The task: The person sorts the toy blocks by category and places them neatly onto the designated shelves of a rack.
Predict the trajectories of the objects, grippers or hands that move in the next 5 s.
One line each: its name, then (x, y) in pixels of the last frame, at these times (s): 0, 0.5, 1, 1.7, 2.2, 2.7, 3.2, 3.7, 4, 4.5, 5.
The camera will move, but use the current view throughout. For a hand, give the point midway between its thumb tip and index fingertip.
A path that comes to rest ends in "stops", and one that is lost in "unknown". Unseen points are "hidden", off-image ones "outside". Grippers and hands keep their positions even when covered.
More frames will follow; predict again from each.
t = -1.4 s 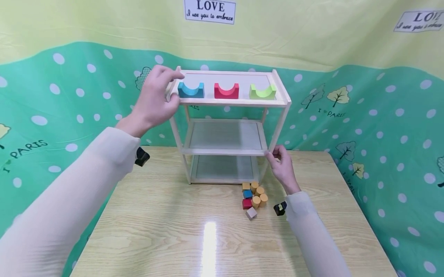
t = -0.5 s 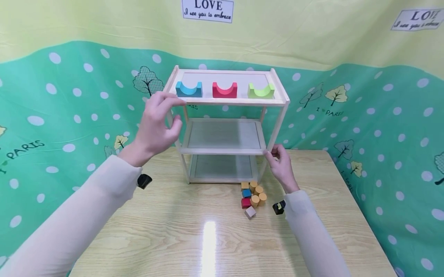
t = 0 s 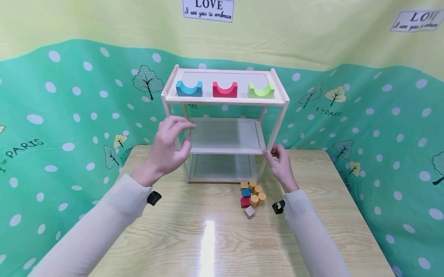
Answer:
left hand: (187, 132) (194, 148) (202, 160) (215, 183) (223, 192) (230, 199) (239, 207) (247, 212) stops

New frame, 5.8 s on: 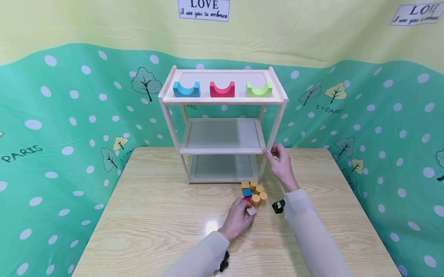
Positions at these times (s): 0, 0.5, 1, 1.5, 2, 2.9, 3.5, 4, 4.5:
pale pink cube block: (251, 211) (250, 213) (249, 213) (248, 214) (248, 214) (245, 209) (244, 194) (242, 183) (245, 172)
left hand: (251, 213) (248, 215) (246, 216) (246, 216) (246, 217) (243, 211) (243, 197) (241, 184) (244, 174)

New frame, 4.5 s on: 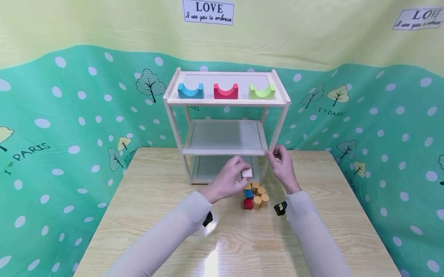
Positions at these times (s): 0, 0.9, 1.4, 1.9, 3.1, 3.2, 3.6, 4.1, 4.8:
pale pink cube block: (247, 173) (248, 151) (251, 145) (255, 143) stops
left hand: (246, 175) (248, 152) (251, 145) (255, 142) (259, 141) (258, 141) (256, 142) (253, 143) (249, 152)

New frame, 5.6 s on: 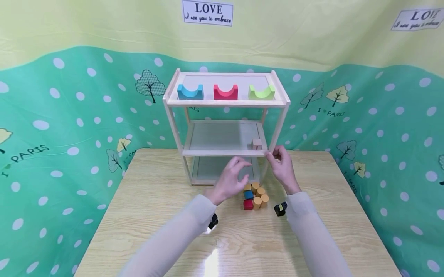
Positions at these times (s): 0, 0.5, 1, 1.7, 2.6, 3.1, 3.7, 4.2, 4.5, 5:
left hand: (248, 172) (249, 184) (249, 192) (246, 201) (249, 206) (249, 205) (247, 206) stops

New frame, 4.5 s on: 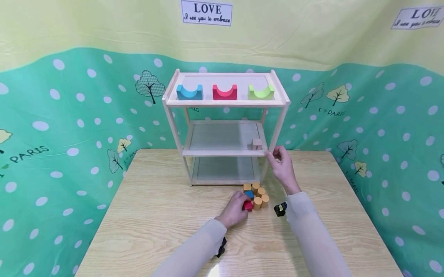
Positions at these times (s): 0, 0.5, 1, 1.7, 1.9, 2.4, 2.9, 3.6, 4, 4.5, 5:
red cube block: (248, 206) (248, 206) (247, 207) (240, 204) (238, 202) (236, 197) (236, 190) (237, 180) (240, 173) (242, 164) (241, 153)
left hand: (246, 208) (246, 208) (245, 208) (239, 205) (237, 204) (234, 198) (235, 192) (236, 182) (239, 174) (242, 165) (240, 154)

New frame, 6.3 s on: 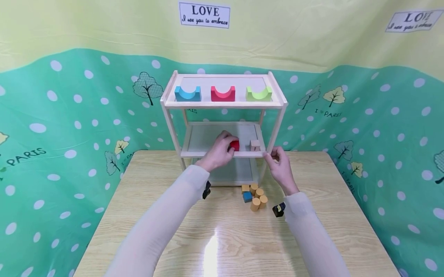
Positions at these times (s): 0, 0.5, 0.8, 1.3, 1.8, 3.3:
left hand: (234, 144) (235, 145) (234, 144) (229, 145) (224, 150) (233, 183)

